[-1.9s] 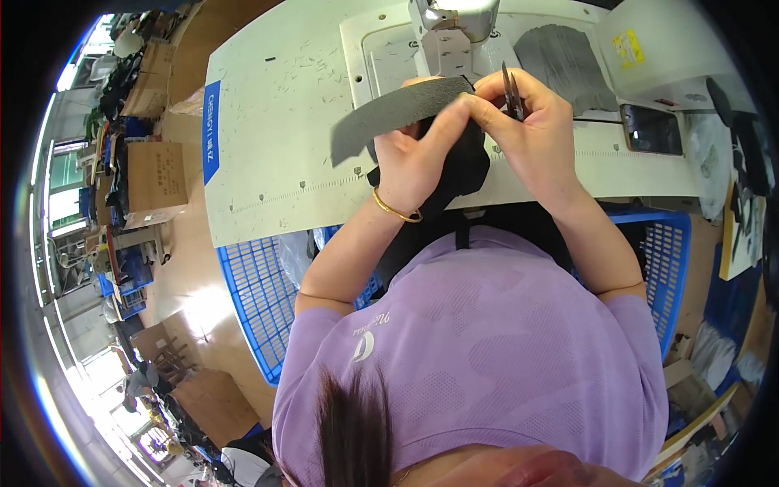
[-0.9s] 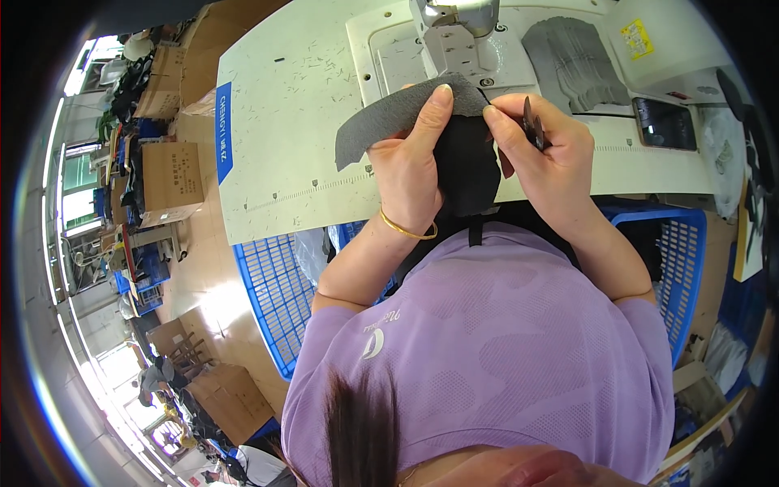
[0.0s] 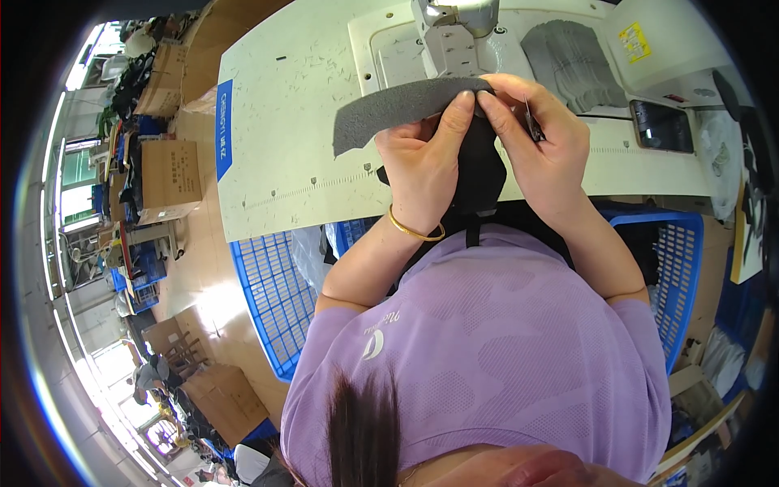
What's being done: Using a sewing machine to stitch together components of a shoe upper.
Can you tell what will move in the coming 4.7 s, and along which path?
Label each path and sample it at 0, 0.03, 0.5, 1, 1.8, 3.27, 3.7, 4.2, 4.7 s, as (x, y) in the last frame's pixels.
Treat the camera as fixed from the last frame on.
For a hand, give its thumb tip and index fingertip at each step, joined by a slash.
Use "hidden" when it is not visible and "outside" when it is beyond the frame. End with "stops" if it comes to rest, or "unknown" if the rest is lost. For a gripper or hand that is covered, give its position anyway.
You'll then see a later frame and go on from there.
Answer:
metal thread snips: (533, 125) (535, 128) (536, 106) (542, 103) (546, 110) (525, 99) (505, 36) (504, 27) (501, 22)
curved gray fabric strip: (408, 101) (406, 101) (407, 108) (408, 111) (407, 111) (380, 80) (368, 13) (364, 0) outside
black shoe upper panel: (477, 152) (476, 153) (471, 160) (475, 158) (473, 163) (453, 128) (419, 75) (414, 63) (408, 63)
left hand: (468, 100)/(469, 88) (468, 101)/(468, 89) (468, 101)/(467, 91) (462, 102)/(459, 92) (459, 97)/(456, 88) (434, 61)/(437, 67) (421, 9)/(421, 14) outside/(418, 2) (418, 4)/(417, 8)
right hand: (487, 98)/(490, 95) (487, 98)/(492, 92) (486, 107)/(496, 105) (483, 102)/(497, 104) (484, 105)/(496, 103) (473, 87)/(475, 97) (453, 32)/(451, 44) (454, 22)/(449, 42) (451, 26)/(447, 49)

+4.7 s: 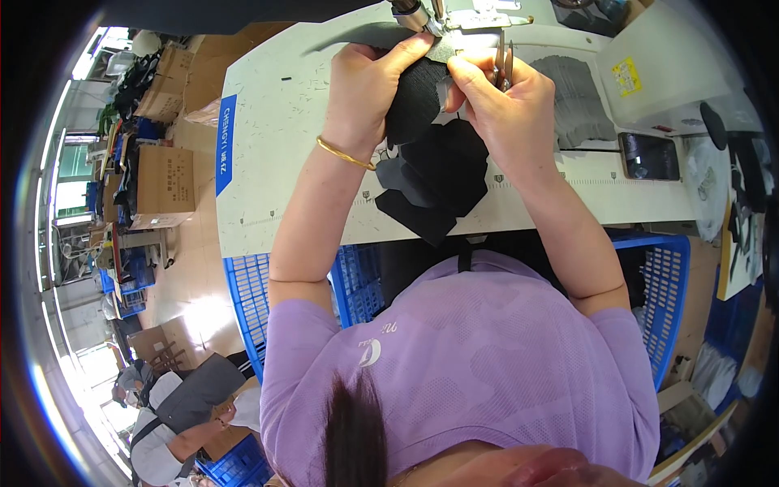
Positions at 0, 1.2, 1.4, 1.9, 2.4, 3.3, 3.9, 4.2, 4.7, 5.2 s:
metal thread snips: (503, 66) (501, 74) (507, 74) (494, 85) (483, 103) (464, 134) (489, 149) (470, 161) (514, 74) (508, 69)
curved gray fabric strip: (382, 34) (377, 25) (375, 18) (370, 14) (362, 20) (374, 130) (315, 134) (313, 127) stops
black shoe upper panel: (414, 100) (397, 90) (404, 81) (397, 72) (399, 71) (405, 176) (328, 165) (315, 160) stops
curved gray fabric strip: hidden hidden hidden hidden hidden hidden (495, 104) (495, 104) (502, 118) (518, 128)
black shoe upper panel: hidden hidden hidden hidden hidden hidden (441, 161) (441, 161) (421, 154) (456, 162)
left hand: (427, 43)/(425, 45) (420, 44)/(425, 36) (425, 38)/(432, 26) (413, 30)/(421, 19) (407, 24)/(417, 18) (414, 139)/(416, 128) (321, 147)/(303, 144) (395, 159)/(375, 147) (417, 122)/(415, 116) (451, 141)/(451, 134)
right hand: (457, 67)/(452, 89) (451, 69)/(443, 80) (458, 73)/(446, 78) (455, 91)/(443, 91) (477, 136)/(466, 145) (450, 146)/(458, 123) (473, 159)/(485, 143) (468, 167)/(475, 153) (513, 71)/(520, 62) (496, 78)/(519, 79)

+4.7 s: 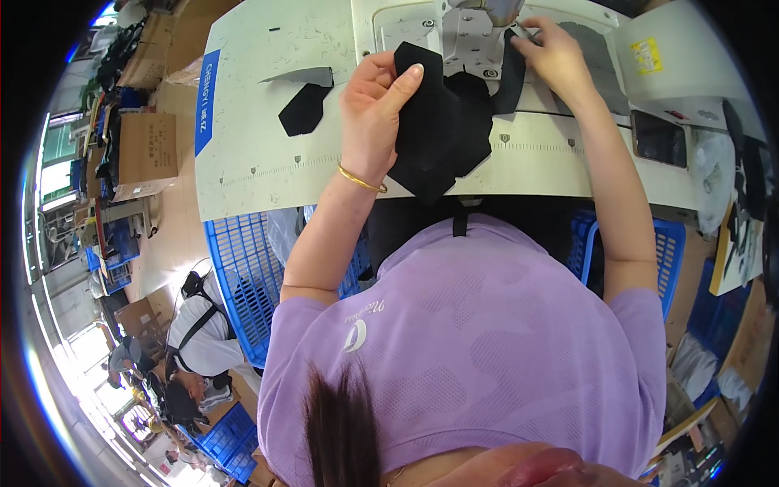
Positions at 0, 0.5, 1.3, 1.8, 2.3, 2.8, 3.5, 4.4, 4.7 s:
metal thread snips: (526, 34) (519, 28) (528, 83) (537, 105) (545, 97) (530, 92) (517, 9) (513, 5) (503, 9)
curved gray fabric strip: (511, 75) (528, 87) (433, 106) (416, 101) (417, 99) (409, 68) outside outside outside
black shoe upper panel: (422, 103) (458, 117) (483, 134) (473, 145) (471, 147) (465, 130) (432, 48) (418, 46) (406, 35)
left hand: (421, 68)/(418, 62) (455, 93)/(454, 86) (479, 100)/(479, 83) (462, 76)/(471, 74) (455, 74)/(474, 84) (460, 53)/(455, 54) outside outside outside
right hand: (525, 30)/(533, 23) (506, 35)/(530, 40) (488, 82)/(504, 88) (497, 106)/(502, 104) (520, 104)/(504, 108) (499, 86)/(498, 95) (483, 8)/(477, 36) (484, 6)/(474, 42) (468, 7)/(460, 39)

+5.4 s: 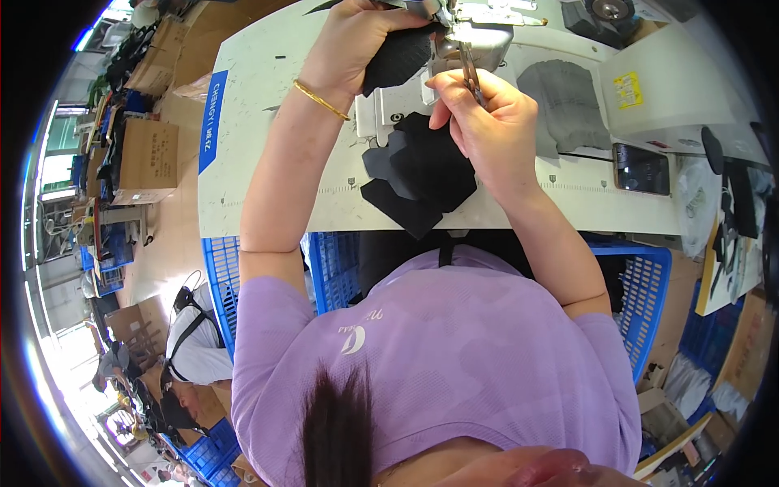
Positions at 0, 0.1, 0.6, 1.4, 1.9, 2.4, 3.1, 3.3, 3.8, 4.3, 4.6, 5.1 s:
metal thread snips: (471, 77) (472, 77) (456, 80) (445, 103) (427, 113) (507, 147) (527, 99) (523, 98) (507, 124) (567, 108) (558, 84) hidden
curved gray fabric strip: (365, 4) (367, 6) (367, 10) (357, 104) (353, 122) (301, 109) (292, 130) stops
black shoe upper panel: (397, 58) (399, 60) (401, 61) (391, 160) (374, 182) (323, 145) (313, 150) stops
black shoe upper panel: hidden hidden hidden hidden hidden (440, 151) (483, 92) (463, 109) (419, 136) (462, 121) (453, 119) (433, 150)
left hand: (420, 16)/(432, 9) (424, 15)/(437, 8) (409, 16)/(423, 16) (389, 121)/(387, 121) (392, 150)/(395, 136) (315, 121)/(292, 117) (453, 152)/(418, 125) (436, 127)/(409, 108) (398, 109)/(395, 92) (491, 132)/(476, 125) (478, 136)/(486, 123) (463, 150)/(462, 136)
right hand: (443, 81)/(432, 94) (446, 86)/(435, 98) (467, 96)/(456, 110) (443, 119)/(465, 113) (431, 121)/(426, 131) (486, 147)/(501, 151) (493, 98)/(508, 86) (486, 101)/(501, 91) (500, 107)/(492, 102) (560, 106)/(560, 85) (551, 91)/(547, 70) (542, 84)/(542, 76)

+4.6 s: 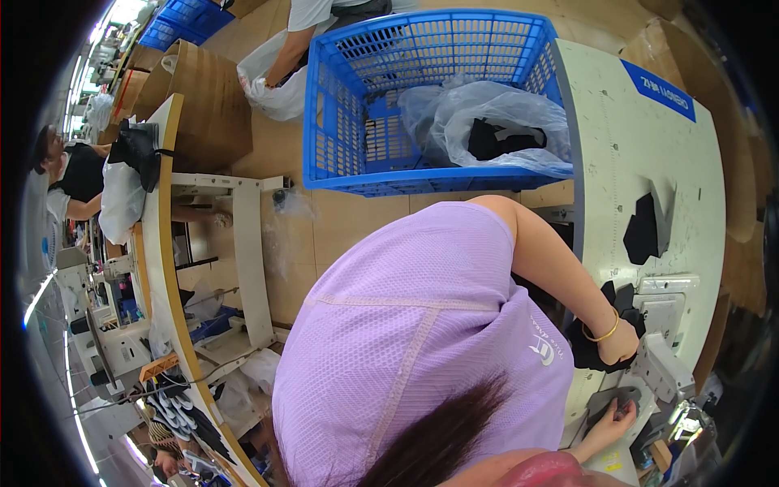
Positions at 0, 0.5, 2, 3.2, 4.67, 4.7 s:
metal thread snips: (621, 408) hidden (637, 401) (628, 408) (658, 412) (659, 413)
curved gray fabric strip: (609, 399) (615, 396) (654, 346) (660, 349) (700, 353) (701, 354)
black shoe upper panel: (621, 335) (612, 329) (611, 368) (615, 372) (657, 364) (659, 364)
left hand: (608, 356)/(612, 360) (612, 359)/(617, 354) (638, 366)/(645, 369) (653, 377)/(652, 372) (684, 379)/(682, 372) (686, 379)/(684, 372)
right hand: (618, 402)/(630, 401) (627, 402)/(631, 401) (638, 387)/(634, 390) (637, 394)/(630, 389) (666, 400)/(657, 390) (668, 400)/(659, 390)

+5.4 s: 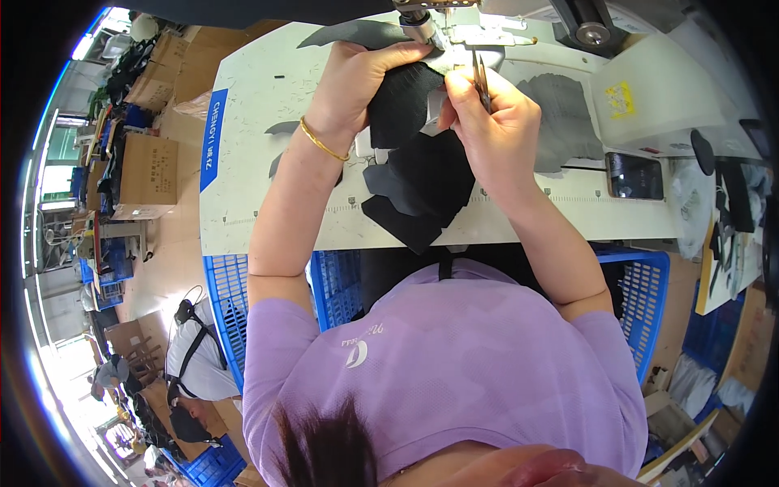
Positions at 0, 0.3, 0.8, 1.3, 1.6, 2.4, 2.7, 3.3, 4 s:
metal thread snips: (481, 82) (487, 84) (477, 90) (465, 105) (459, 111) (467, 118) (438, 128) (406, 133) (456, 168)
curved gray fabric strip: (371, 32) (379, 32) (377, 20) (376, 16) (376, 17) (367, 21) (331, 32) (325, 134) (302, 145)
black shoe upper panel: (400, 106) (403, 110) (397, 86) (396, 79) (395, 79) (395, 77) (380, 82) (371, 177) (322, 167)
left hand: (421, 51)/(427, 44) (429, 62)/(435, 58) (418, 43)/(429, 27) (424, 34)/(432, 16) (426, 30)/(433, 10) (409, 24)/(420, 10) (382, 36)/(387, 24) (369, 125)/(364, 120) (426, 175)/(405, 155)
right hand: (455, 79)/(450, 107) (459, 80)/(454, 107) (452, 93)/(436, 106) (440, 107)/(428, 119) (434, 115)/(422, 125) (450, 118)/(435, 130) (447, 137)/(442, 141) (403, 146)/(429, 145) (452, 183)/(460, 159)

